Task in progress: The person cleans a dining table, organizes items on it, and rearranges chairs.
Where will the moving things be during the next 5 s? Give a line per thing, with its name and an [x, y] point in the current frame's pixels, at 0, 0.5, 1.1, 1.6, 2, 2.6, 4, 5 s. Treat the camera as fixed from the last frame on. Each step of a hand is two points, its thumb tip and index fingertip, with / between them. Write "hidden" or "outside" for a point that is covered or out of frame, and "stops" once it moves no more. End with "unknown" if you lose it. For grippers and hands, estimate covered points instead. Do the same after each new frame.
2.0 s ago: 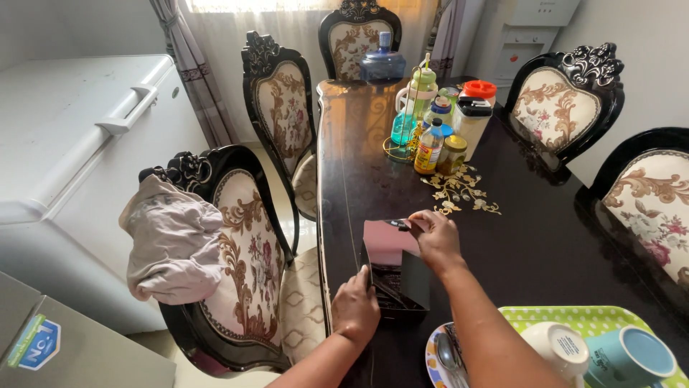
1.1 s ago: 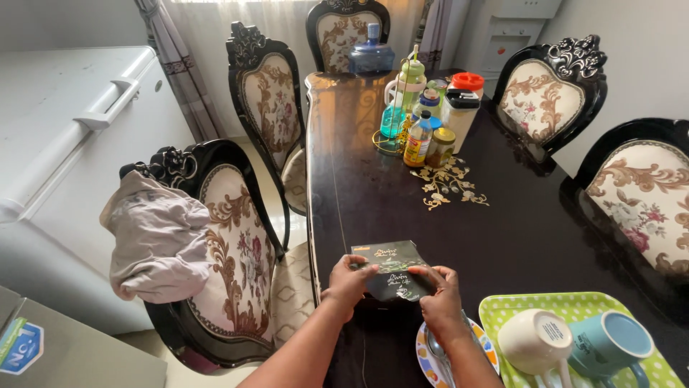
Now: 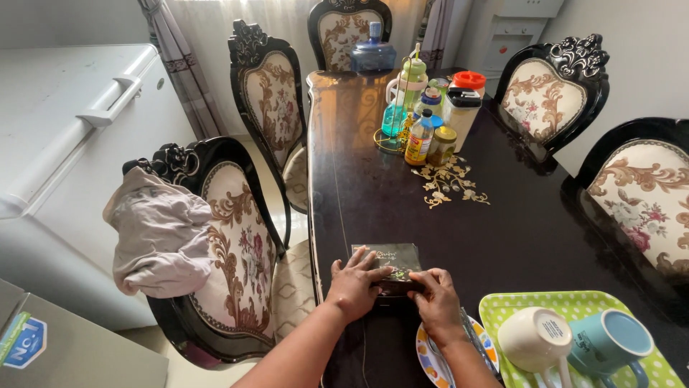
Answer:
black coffee box: [388, 269] [386, 269] [388, 268] [384, 270] [466, 240] [507, 253] [509, 261] [509, 261]
bunch of black coffee sachets: [475, 339] [475, 339] [475, 339] [475, 339] [475, 339] [475, 339] [465, 342] [460, 337]
left hand: [378, 291]/[390, 271] [375, 298]/[388, 273] [382, 309]/[387, 278] [372, 256]/[350, 261] [456, 220]/[429, 228] [487, 217]/[466, 236] [448, 329]/[440, 327] [458, 346]/[451, 340]
right hand: [410, 292]/[409, 275] [407, 303]/[401, 280] [412, 299]/[400, 284] [405, 261]/[416, 259] [495, 223]/[497, 234] [530, 233]/[523, 247] [474, 340]/[483, 325] [456, 345]/[467, 329]

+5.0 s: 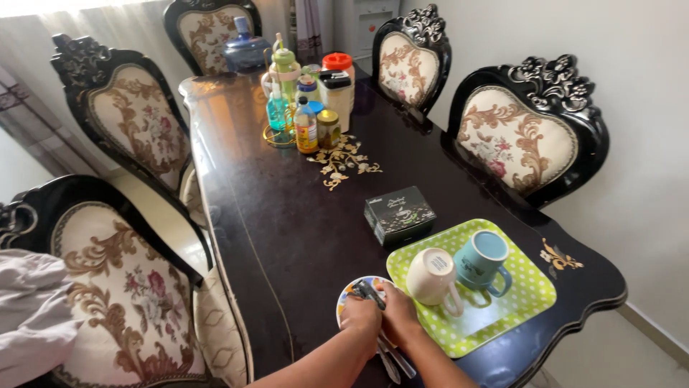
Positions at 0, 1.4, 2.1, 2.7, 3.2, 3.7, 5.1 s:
bunch of black coffee sachets: [371, 295] [524, 325] [505, 265] [507, 267] [506, 277] [505, 290] [505, 290]
single black coffee sachet: hidden hidden hidden hidden [554, 243] [443, 296] hidden
left hand: [367, 304]/[363, 301] [517, 356]/[509, 344] [528, 270]/[510, 269] [533, 285]/[510, 281] [557, 283]/[532, 255] [395, 268]/[390, 264] [428, 281]/[408, 276]
right hand: [370, 304]/[377, 286] [531, 329]/[514, 318] [513, 264]/[502, 258] [505, 276]/[507, 263] [547, 258]/[560, 247] [445, 315]/[454, 296] [420, 317]/[430, 309]

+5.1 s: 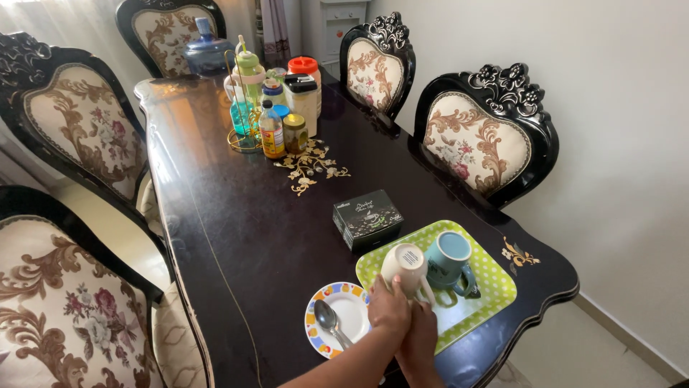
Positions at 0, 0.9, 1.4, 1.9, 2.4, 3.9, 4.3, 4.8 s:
bunch of black coffee sachets: [470, 285] [474, 290] [464, 264] [459, 259] [464, 263] stops
single black coffee sachet: hidden [503, 294] [465, 251] hidden hidden hidden hidden hidden
small plate with colorful rim: [340, 320] [340, 320] [340, 320] [340, 320] [340, 320] [337, 327] [329, 324] [325, 306]
left hand: [398, 280]/[379, 276] [494, 307]/[481, 317] [492, 264]/[487, 283] [486, 258]/[483, 281] [471, 332]/[461, 309] [302, 309]/[301, 313] [292, 327]/[286, 328] [290, 306]/[285, 302]
right hand: [392, 317]/[401, 308] [496, 304]/[509, 300] [466, 259]/[471, 250] [468, 258]/[462, 250] [499, 286]/[505, 282] [364, 314]/[367, 303] [361, 319]/[365, 302] [350, 315]/[355, 299]

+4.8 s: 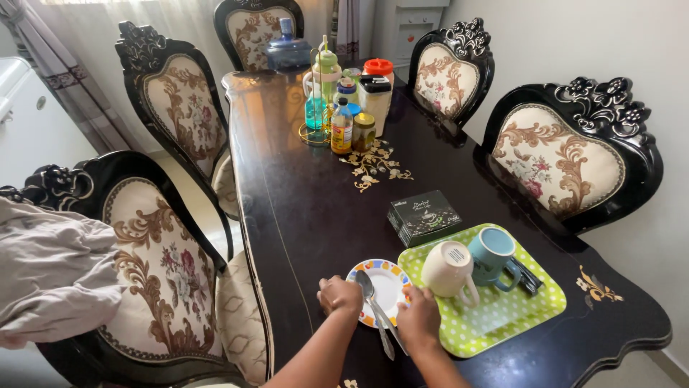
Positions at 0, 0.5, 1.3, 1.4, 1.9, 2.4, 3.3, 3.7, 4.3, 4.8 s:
metal spoon: [375, 306] [373, 302] [373, 317] [381, 312] [393, 303] [386, 303] [385, 310] stops
metal spoon: [383, 313] [367, 299] [383, 304] [381, 301] [375, 306] [376, 304] [379, 312] stops
left hand: [347, 286]/[342, 283] [372, 320]/[361, 322] [387, 332]/[383, 335] [386, 330]/[383, 328] [375, 328]/[379, 326] [370, 324]/[367, 324] [383, 311]/[377, 311] [432, 329]/[419, 325] [445, 334]/[420, 321] outside
right hand: [402, 306]/[408, 292] [383, 331]/[388, 322] [403, 330]/[397, 330] [404, 326]/[398, 327] [412, 326]/[407, 324] [402, 331]/[403, 329] [463, 321]/[483, 322] [502, 330]/[516, 337] [512, 336]/[534, 342] outside

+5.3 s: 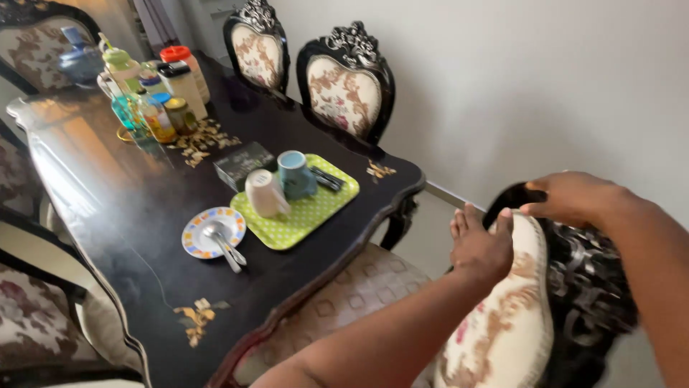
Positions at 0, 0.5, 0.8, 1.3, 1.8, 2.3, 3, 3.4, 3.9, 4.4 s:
ornate black chair with floral upholstery: [490, 313] [555, 317] [580, 361] [607, 377] [600, 380] [534, 341] [515, 317] [501, 336] [487, 372] [489, 359]
left hand: [512, 216]/[467, 207] [619, 286]/[558, 266] outside/[596, 282] outside/[607, 298] [672, 330]/[587, 336] [477, 368]/[450, 369] outside outside outside outside
right hand: [524, 213]/[537, 187] [566, 219]/[568, 208] [583, 233]/[586, 230] [599, 230]/[600, 230] [606, 271]/[576, 253] [582, 162]/[542, 184] [531, 164]/[526, 184] [519, 212]/[515, 209] [499, 201]/[499, 197] [494, 214]/[494, 220]

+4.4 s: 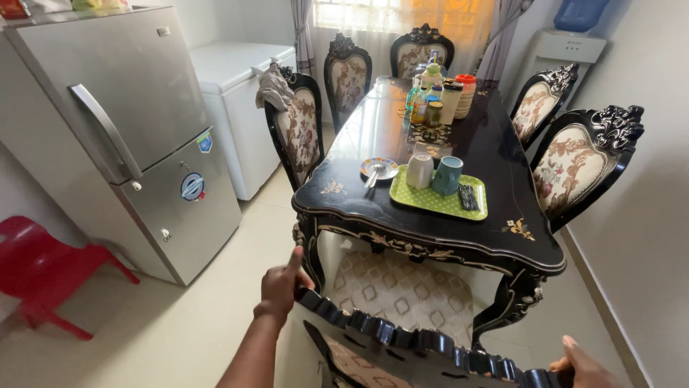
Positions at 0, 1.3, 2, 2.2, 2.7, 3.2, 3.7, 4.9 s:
ornate black chair with floral upholstery: [409, 356] outside [446, 384] outside outside outside outside hidden
left hand: [291, 245]/[304, 282] [496, 319]/[434, 333] [484, 326]/[430, 321] [486, 336]/[429, 325] [433, 341]/[428, 283] [285, 316]/[292, 250] [253, 234]/[256, 192] [263, 87]/[272, 60]
right hand: [578, 336]/[579, 350] [490, 313]/[491, 326] [480, 296]/[481, 304] [484, 296]/[485, 306] [459, 311]/[479, 272] [298, 282]/[308, 238] [261, 222]/[273, 182] [273, 75]/[283, 60]

